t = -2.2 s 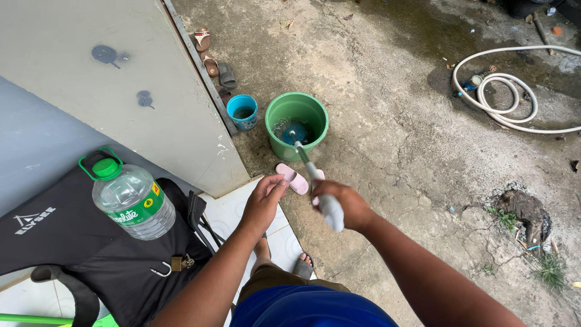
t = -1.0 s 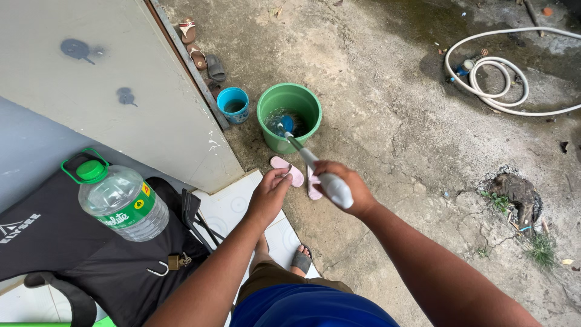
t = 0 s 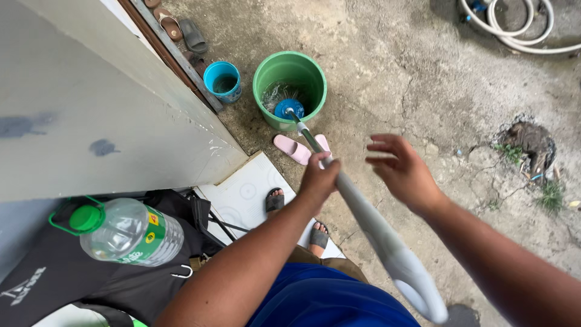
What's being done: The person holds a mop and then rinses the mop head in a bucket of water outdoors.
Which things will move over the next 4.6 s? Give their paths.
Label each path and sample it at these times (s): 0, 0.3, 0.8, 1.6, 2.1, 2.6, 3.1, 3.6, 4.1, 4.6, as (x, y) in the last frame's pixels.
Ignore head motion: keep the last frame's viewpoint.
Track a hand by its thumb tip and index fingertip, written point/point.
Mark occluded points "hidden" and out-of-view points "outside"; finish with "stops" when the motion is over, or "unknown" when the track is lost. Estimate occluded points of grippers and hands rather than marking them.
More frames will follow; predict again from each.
mop with round blue head and metal handle: (341, 182) (340, 164) (345, 159) (337, 115) (329, 100) (307, 111) (287, 109) (297, 105) (293, 103) (302, 109)
left hand: (340, 160)/(328, 154) (391, 211)/(364, 200) (334, 156)/(325, 160) (365, 127)/(349, 133) (313, 145)/(302, 138) (284, 113)/(263, 97) (275, 91)/(275, 86) (286, 95)/(284, 99) (279, 88)/(273, 84) (276, 95)/(270, 93)
right hand: (374, 167)/(373, 142) (337, 167)/(346, 163) (359, 192)/(363, 180) (332, 106)/(349, 86) (326, 114)/(334, 106) (307, 124)/(315, 112) (283, 121)/(294, 110) (291, 116)/(302, 108) (289, 113)/(299, 108) (296, 120)/(306, 114)

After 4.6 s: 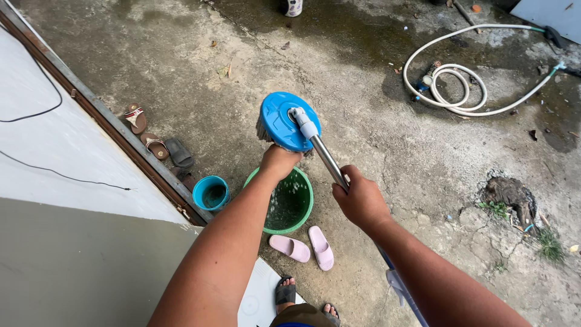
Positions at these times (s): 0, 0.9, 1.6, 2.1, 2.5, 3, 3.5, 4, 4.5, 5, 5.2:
mop with round blue head and metal handle: (333, 168) (326, 181) (337, 182) (342, 189) (351, 189) (337, 192) (338, 186) (348, 184) (338, 189) (350, 190) (350, 189)
left hand: (300, 154)/(293, 151) (311, 167)/(309, 165) (319, 166)/(311, 157) (317, 180)/(311, 167) (309, 176)/(306, 166) (326, 174)/(324, 174) (315, 168)/(309, 170) (304, 167)/(288, 160) (329, 167)/(325, 160) (334, 172)/(329, 171) (337, 175)/(326, 164)
right hand: (334, 188)/(342, 176) (332, 203)/(339, 188) (342, 204)/(349, 192) (346, 212)/(354, 200) (355, 215)/(364, 203) (341, 216)/(350, 200) (343, 211)/(352, 199) (350, 208)/(359, 195) (341, 214)/(350, 201) (348, 212)/(358, 201) (348, 210)/(359, 200)

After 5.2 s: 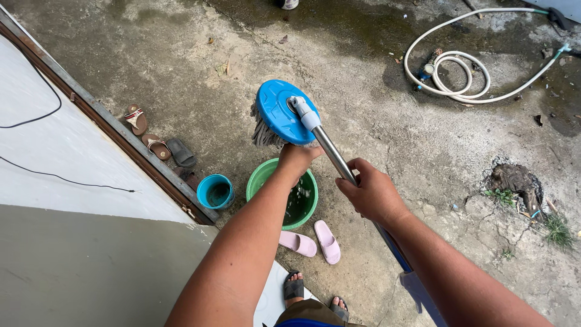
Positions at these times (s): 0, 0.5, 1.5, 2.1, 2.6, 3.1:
mop with round blue head and metal handle: (338, 162) (336, 164) (328, 173) (339, 189) (315, 237) outside
left hand: (325, 149)/(313, 139) (310, 148)/(304, 148) (312, 142)/(310, 141) (314, 175)/(309, 170) (287, 228)/(275, 228) outside
right hand: (336, 182)/(347, 172) (334, 184)/(345, 174) (325, 196)/(334, 182) (340, 213)/(350, 203) (329, 261)/(326, 238) outside

